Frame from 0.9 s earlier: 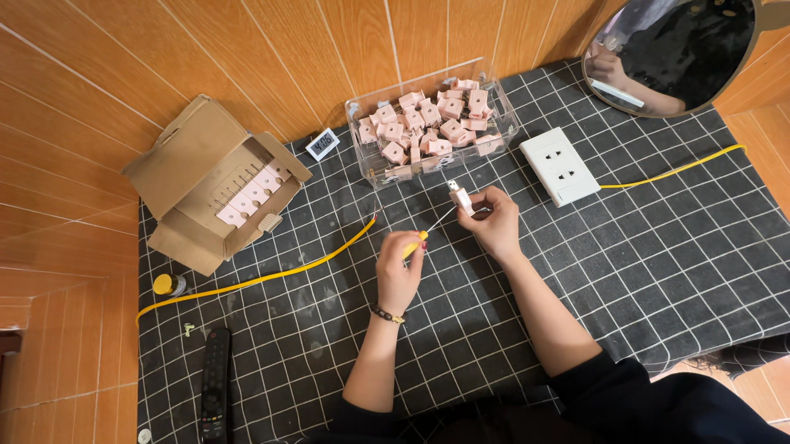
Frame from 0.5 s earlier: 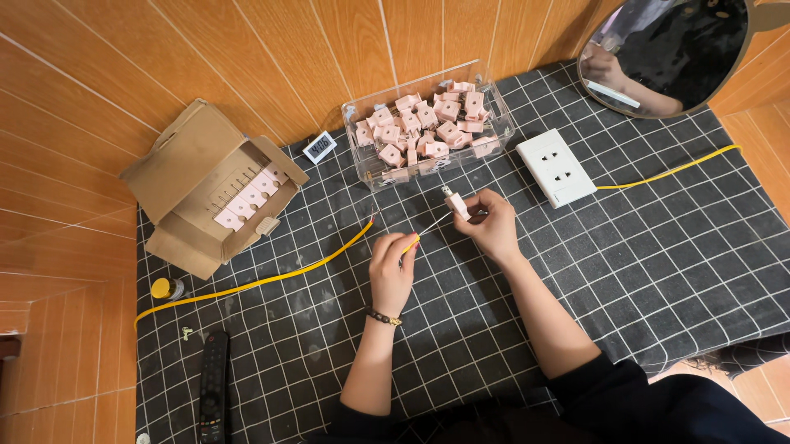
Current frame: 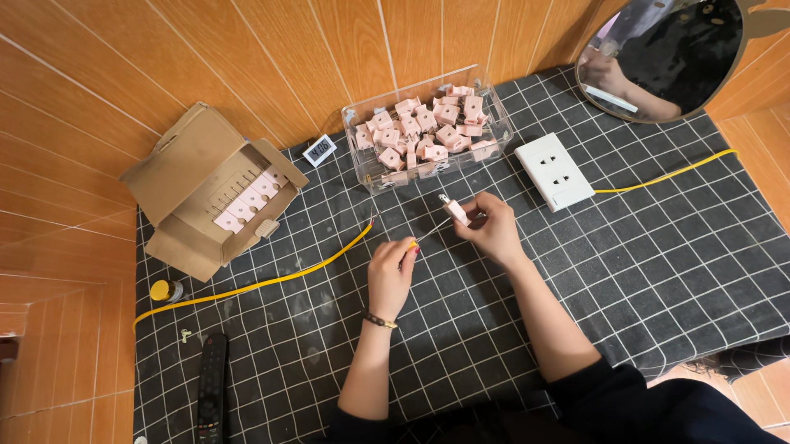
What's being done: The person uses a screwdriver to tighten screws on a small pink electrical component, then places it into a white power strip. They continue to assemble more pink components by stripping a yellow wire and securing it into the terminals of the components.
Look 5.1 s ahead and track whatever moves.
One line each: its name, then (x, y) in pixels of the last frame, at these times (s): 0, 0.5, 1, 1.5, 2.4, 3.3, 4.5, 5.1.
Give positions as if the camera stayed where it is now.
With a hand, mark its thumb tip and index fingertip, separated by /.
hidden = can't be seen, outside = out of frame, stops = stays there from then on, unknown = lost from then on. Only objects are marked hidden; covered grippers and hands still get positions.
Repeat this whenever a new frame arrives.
yellow-handled screwdriver: (415, 244) (425, 249) (421, 242) (401, 249) (401, 251) (401, 251) (396, 238) (399, 230)
pink electrical plug: (456, 211) (456, 215) (457, 204) (434, 226) hidden (213, 233) stops
left hand: (415, 248)/(415, 237) (424, 252)/(434, 251) (423, 248)/(425, 238) (419, 249)/(405, 225) (214, 225)/(217, 229) (391, 137)/(395, 127) (399, 241)/(395, 225) (403, 238)/(392, 231)
right hand: (453, 222)/(462, 209) (453, 225)/(462, 212) (460, 218)/(465, 205) (426, 240)/(432, 222) (428, 241)/(425, 235) (434, 231)/(429, 226) (458, 203)/(448, 197) (457, 207)/(449, 194)

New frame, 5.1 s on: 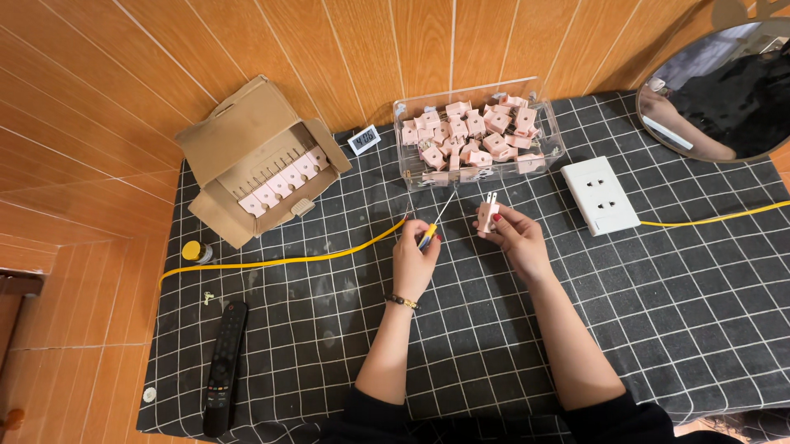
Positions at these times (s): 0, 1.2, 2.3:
left hand: (435, 238)/(425, 229) (440, 231)/(445, 230) (436, 230)/(440, 226)

